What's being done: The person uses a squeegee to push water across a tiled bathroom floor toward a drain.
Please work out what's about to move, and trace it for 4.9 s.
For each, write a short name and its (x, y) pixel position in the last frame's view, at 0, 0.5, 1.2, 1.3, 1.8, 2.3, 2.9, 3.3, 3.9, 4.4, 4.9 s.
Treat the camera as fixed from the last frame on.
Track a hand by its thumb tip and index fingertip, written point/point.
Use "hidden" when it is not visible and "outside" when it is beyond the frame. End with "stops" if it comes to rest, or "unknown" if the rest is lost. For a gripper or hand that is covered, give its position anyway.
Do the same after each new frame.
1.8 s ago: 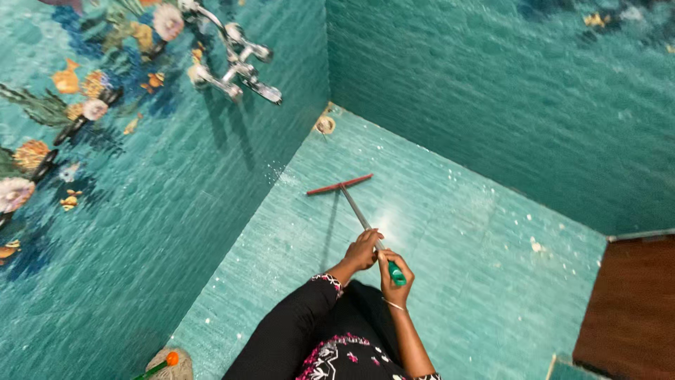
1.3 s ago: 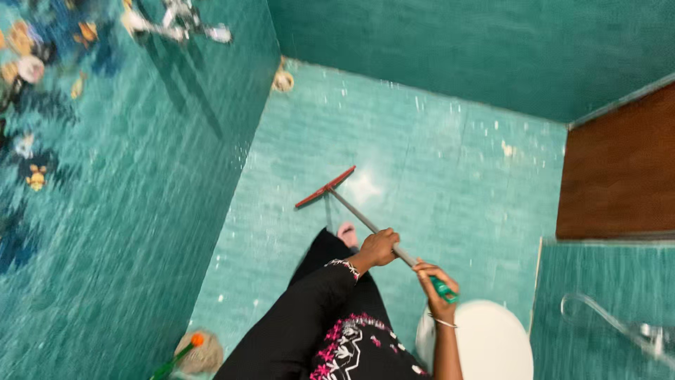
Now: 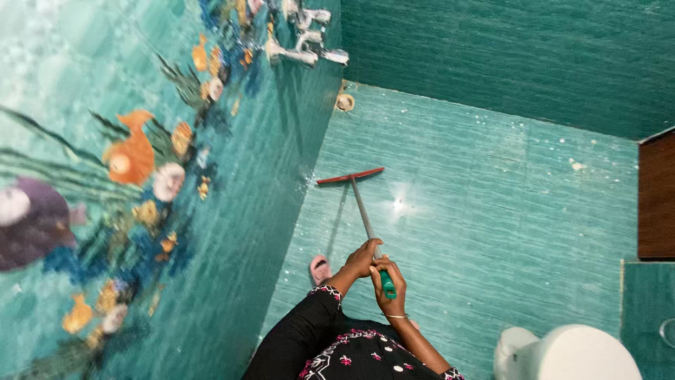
red squeegee with gray pole and green grip: (365, 217) (346, 186) (367, 144) (369, 134) (408, 176) (442, 211) (412, 152) (386, 97) (406, 107) (397, 87) (426, 123)
left hand: (382, 266)/(382, 240) (361, 238)/(362, 216) (379, 195)/(376, 175) (380, 180)/(378, 163) (426, 215)/(429, 199) (462, 257)/(463, 250) (422, 185)/(428, 178) (398, 135)/(398, 119) (424, 152)/(427, 143) (410, 127)/(412, 119) (443, 168)/(444, 162)
right hand: (371, 268)/(376, 267) (349, 230)/(350, 230) (370, 178)/(372, 180) (377, 160)/(377, 163) (454, 214)/(453, 216) (506, 272)/(504, 271) (446, 188)/(446, 191) (409, 116)/(409, 119) (443, 125)/(442, 129) (427, 94)/(425, 97) (469, 144)/(467, 148)

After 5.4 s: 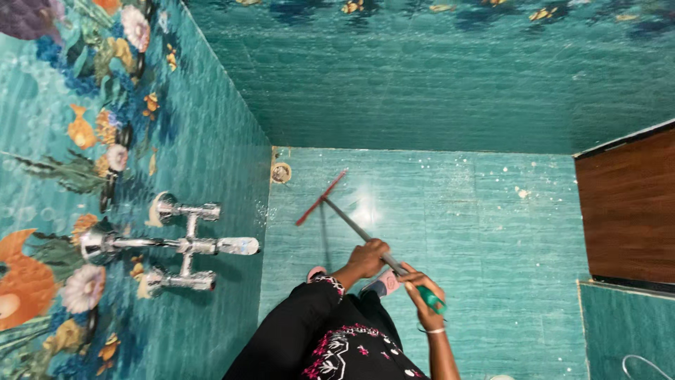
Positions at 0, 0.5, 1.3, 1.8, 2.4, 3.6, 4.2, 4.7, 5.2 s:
red squeegee with gray pole and green grip: (363, 234) (379, 223) outside outside outside outside outside outside outside
brown wooden door with yellow flower designs: (630, 209) (630, 209) (630, 209) (630, 209) (630, 209) (630, 209) outside outside outside
left hand: (385, 262)/(388, 250) (392, 241)/(393, 230) (463, 282)/(462, 270) (469, 252)/(461, 244) (522, 218)/(511, 215) outside outside outside outside
right hand: (408, 284)/(409, 289) (418, 259)/(420, 263) outside outside outside outside outside outside outside

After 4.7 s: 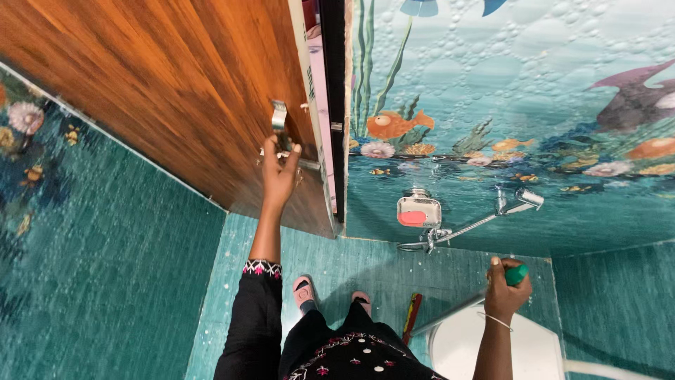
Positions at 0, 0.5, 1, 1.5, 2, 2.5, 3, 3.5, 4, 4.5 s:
red squeegee with gray pole and green grip: (451, 313) (461, 302) (441, 322) outside outside outside outside (365, 341) (379, 348) outside
brown wooden door with yellow flower designs: (200, 95) (173, 171) (75, 222) (86, 240) (67, 246) (43, 254) (17, 270) stops
left hand: (298, 149)/(288, 142) (219, 232)/(223, 231) (113, 325)/(114, 309) (13, 373)/outside outside outside outside (69, 299)/(30, 300) (114, 299)/(87, 295) outside
right hand: (494, 259)/(499, 266) (487, 241)/(492, 248) (460, 262)/(465, 268) (410, 361)/(417, 367) (402, 363)/(408, 368) (454, 374)/(460, 378) (445, 332)/(452, 336) (315, 298)/(323, 299) (359, 336)/(366, 338) outside

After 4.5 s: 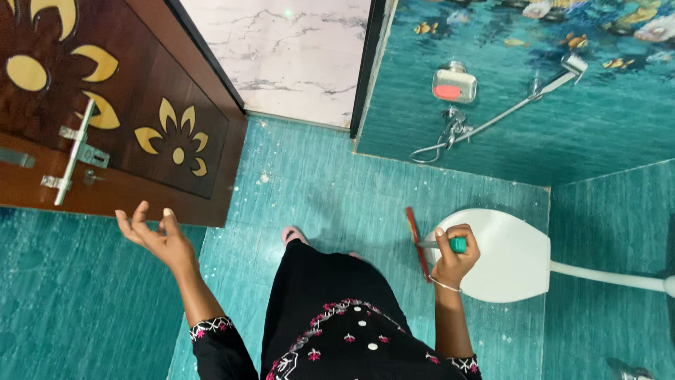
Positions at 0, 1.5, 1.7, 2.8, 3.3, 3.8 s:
red squeegee with gray pole and green grip: (432, 245) (277, 247) (279, 250) (309, 198) (261, 126) (254, 132)
left hand: (167, 213)/(148, 203) (315, 264)/(303, 265) (313, 265)/(305, 263) (330, 208)/(328, 204) (293, 143)/(287, 139) (290, 142)/(274, 134)
right hand: (438, 229)/(446, 240) (278, 321)/(287, 308) (282, 332)/(293, 317) (342, 213)/(346, 209) (290, 133)/(294, 130) (280, 143)/(283, 142)

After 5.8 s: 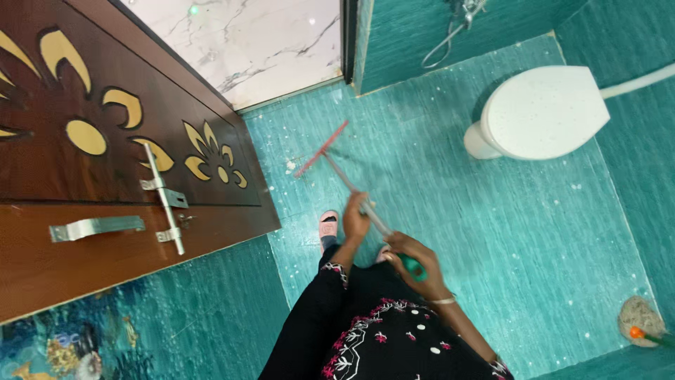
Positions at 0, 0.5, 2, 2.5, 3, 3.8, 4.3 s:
red squeegee with gray pole and green grip: (355, 194) (296, 134) (411, 331) (390, 216) (378, 143) (424, 337) (422, 352)
left hand: (373, 205)/(366, 193) (321, 157)/(314, 142) (419, 364)/(423, 333) (402, 229)/(392, 206) (392, 192)/(396, 166) outside/(442, 369) outside/(431, 373)
right hand: (386, 257)/(390, 251) (309, 184)/(312, 181) outside (396, 297)/(402, 297) (391, 185)/(392, 184) outside outside

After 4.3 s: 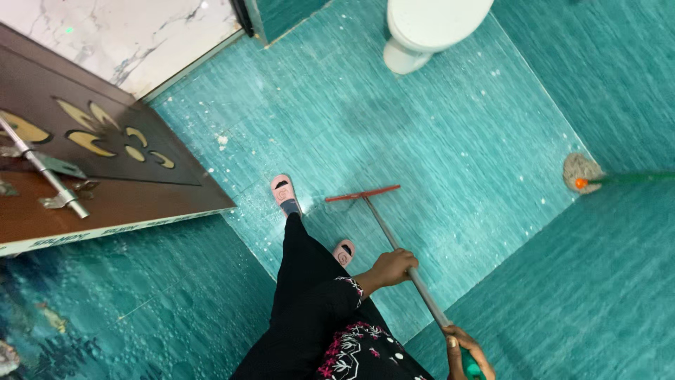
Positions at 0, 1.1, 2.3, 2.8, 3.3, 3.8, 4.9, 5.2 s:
red squeegee with gray pole and green grip: (398, 249) (218, 111) (404, 249) (391, 182) (348, 58) (371, 135) (437, 250) (473, 163)
left hand: (411, 277)/(413, 267) (267, 140)/(255, 132) (426, 284)/(427, 263) (404, 204)/(403, 194) (371, 103)/(360, 84) (384, 190)/(384, 161) (427, 278)/(439, 269) (458, 197)/(465, 180)
right hand: (451, 336)/(448, 339) (255, 157)/(259, 150) (473, 322)/(475, 325) (428, 261)/(432, 255) (356, 94)/(361, 92) (371, 205)/(376, 203) (441, 316)/(443, 318) (457, 219)/(469, 219)

